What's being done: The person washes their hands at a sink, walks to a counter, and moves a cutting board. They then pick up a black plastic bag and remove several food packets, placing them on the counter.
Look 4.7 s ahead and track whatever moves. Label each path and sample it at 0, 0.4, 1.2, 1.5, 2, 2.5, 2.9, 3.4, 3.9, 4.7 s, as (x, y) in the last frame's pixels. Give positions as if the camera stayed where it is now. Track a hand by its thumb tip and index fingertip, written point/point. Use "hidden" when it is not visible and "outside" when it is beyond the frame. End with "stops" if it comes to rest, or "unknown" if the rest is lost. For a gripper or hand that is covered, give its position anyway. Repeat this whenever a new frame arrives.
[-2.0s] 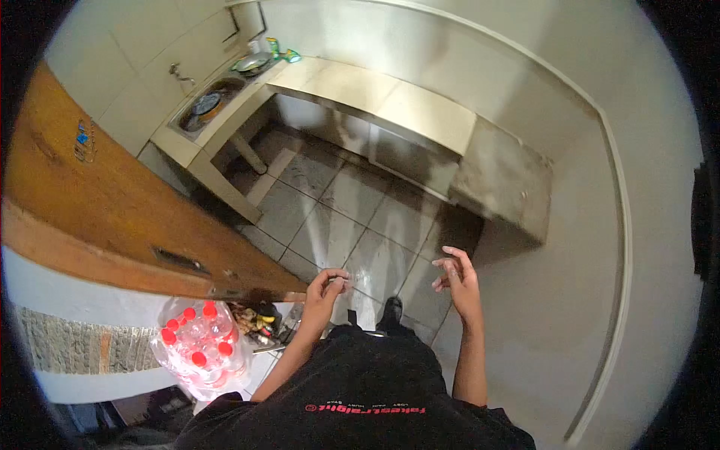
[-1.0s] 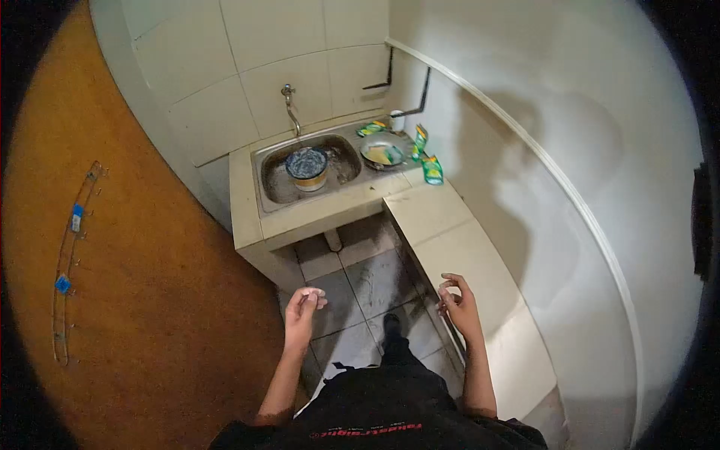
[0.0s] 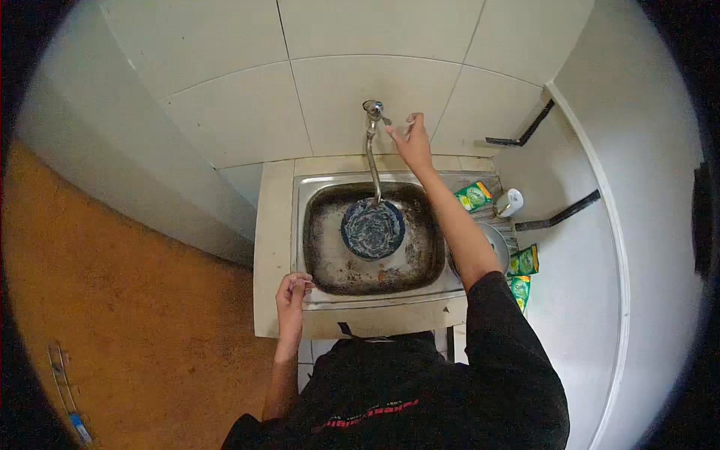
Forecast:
chrome faucet lever: (385, 118) (389, 106) (385, 99) stops
left hand: (301, 277)/(308, 276) (310, 245)/(316, 245) (374, 213)/(371, 209) (377, 209)/(380, 211) (372, 207)/(377, 209) (371, 213)/(373, 210) (369, 217)/(370, 213) (376, 212)/(380, 217) (360, 214)/(367, 218) (370, 216)/(371, 208)
right hand: (387, 127)/(407, 118) (390, 108)/(408, 119) (386, 206)/(367, 198) (392, 211)/(378, 205) (390, 210)/(375, 205) (380, 210)/(369, 205) (372, 206)/(359, 197) (378, 214)/(372, 207) (377, 220)/(369, 212) (371, 208)/(370, 211)

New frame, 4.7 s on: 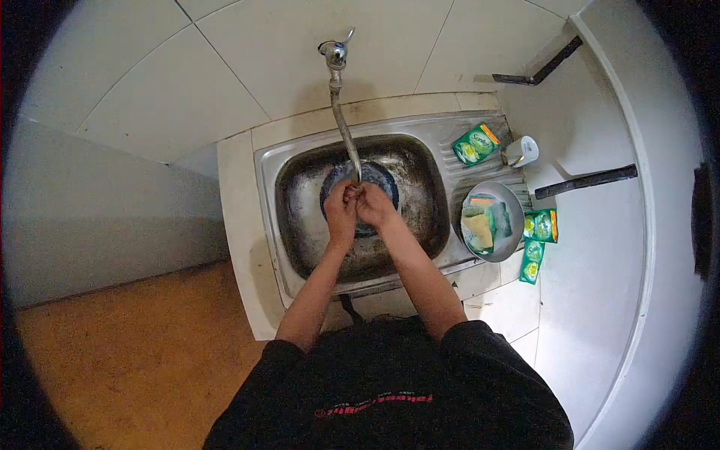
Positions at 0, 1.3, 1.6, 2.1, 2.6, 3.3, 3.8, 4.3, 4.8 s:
left hand: (352, 191)/(352, 181) (339, 174)/(354, 182) (365, 184)/(366, 182) (358, 179)/(347, 162) (349, 175)/(357, 170) (343, 186)/(353, 180) (369, 186)/(377, 190) (349, 174)/(361, 181) (350, 186)/(352, 177)
right hand: (353, 177)/(353, 181) (341, 197)/(339, 179) (362, 167)/(359, 161) (361, 179)/(344, 171) (357, 177)/(349, 169) (337, 191)/(338, 179) (366, 223)/(364, 194) (357, 201)/(352, 196) (347, 176)/(343, 178)

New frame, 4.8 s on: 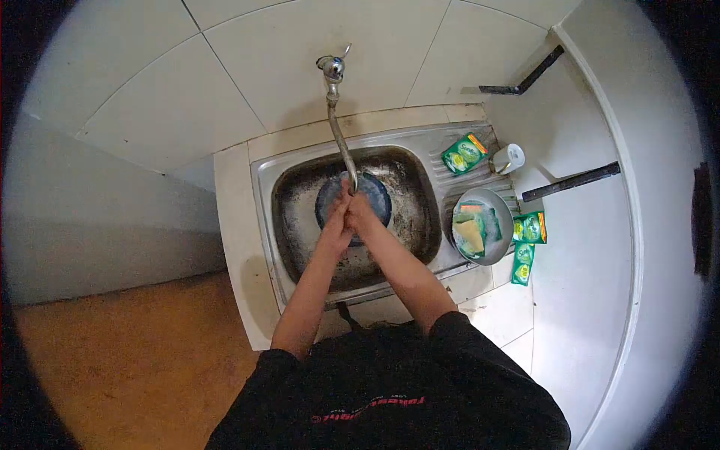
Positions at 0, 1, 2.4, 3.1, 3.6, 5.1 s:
left hand: (345, 195)/(346, 187) (350, 175)/(354, 185) (338, 173)/(340, 177) (356, 183)/(362, 180) (327, 224)/(331, 223) (300, 281)/(303, 277)
right hand: (341, 187)/(337, 189) (358, 192)/(349, 179) (353, 183)/(335, 175) (366, 170)/(364, 173) (362, 54)/(352, 52) (351, 70)/(352, 57)

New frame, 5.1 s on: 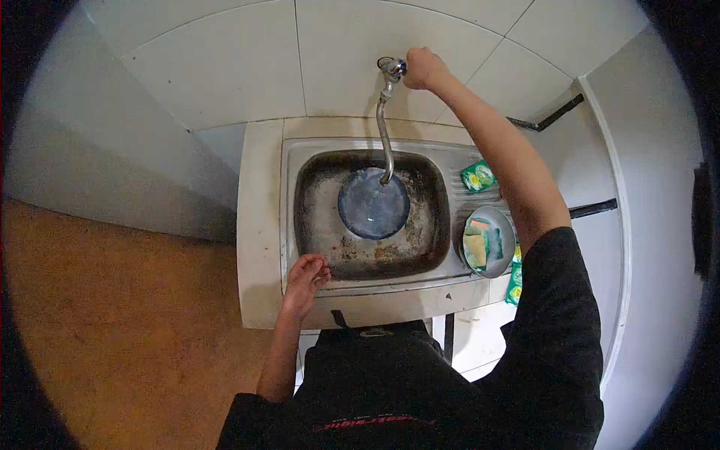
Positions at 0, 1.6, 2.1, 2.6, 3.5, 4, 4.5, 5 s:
left hand: (317, 259)/(320, 256) outside outside outside outside outside outside unknown
right hand: (409, 75)/(411, 65) outside outside outside outside outside/(181, 449) outside outside

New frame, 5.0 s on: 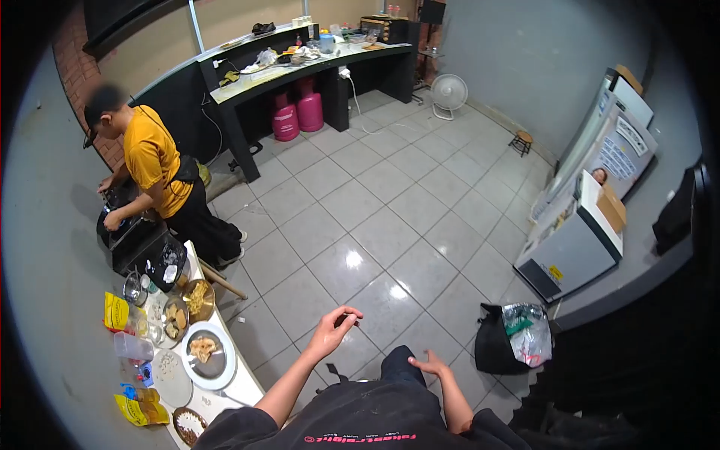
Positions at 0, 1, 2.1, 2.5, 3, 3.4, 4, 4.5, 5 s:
white plastic cutting board: (288, 71) (288, 71) (288, 71) (288, 71) (288, 71) (288, 71) (267, 79) (266, 80) (266, 73)
left hand: (354, 315)/(358, 315) (290, 167)/(283, 175) (252, 86)/(252, 86) (252, 74)/(252, 74) (251, 77)/(250, 78) (250, 80)/(248, 81) (252, 80)/(250, 81) (252, 81)/(248, 82) (259, 67)/(258, 65)
right hand: (408, 358)/(420, 353) (351, 149)/(352, 149) (283, 80)/(283, 80) (281, 68)/(281, 67) (289, 65)/(288, 62) (291, 68)/(292, 66) (289, 66)/(291, 65) stops

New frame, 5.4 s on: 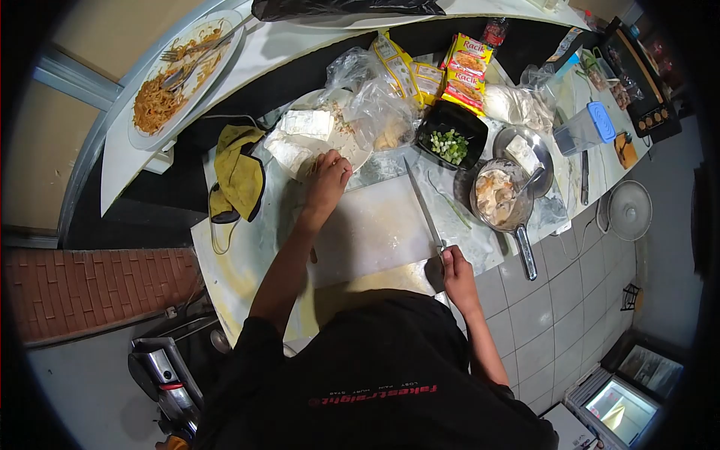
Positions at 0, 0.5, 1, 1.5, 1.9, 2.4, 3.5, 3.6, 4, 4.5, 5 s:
long steel kitchen knife: (429, 218) (421, 216) (419, 222) (425, 220) (429, 219) (443, 204) (445, 216) stops
clear plastic bag with food pieces: (382, 118) (382, 118) (382, 118) (382, 118) (382, 118) (384, 120) (382, 152) (380, 153) (371, 115) (359, 122) (349, 157)
left hand: (348, 172)/(347, 166) (351, 171)/(348, 166) (342, 152)/(342, 147) (335, 142)/(335, 138) (341, 133)/(335, 123) (354, 113)/(350, 112) (358, 175)/(361, 163) (346, 168)/(350, 157) (308, 91)/(315, 92) (313, 124)/(317, 106) (338, 189)/(308, 150)
right hand: (446, 249)/(445, 256) (440, 246)/(439, 254) (438, 253)/(436, 261) (443, 252)/(440, 260) (445, 250)/(445, 256) (459, 233)/(467, 226) (407, 138)/(413, 131) (409, 134)/(412, 132) (415, 80)/(415, 83) (386, 151)/(430, 92) (340, 191)/(330, 172)

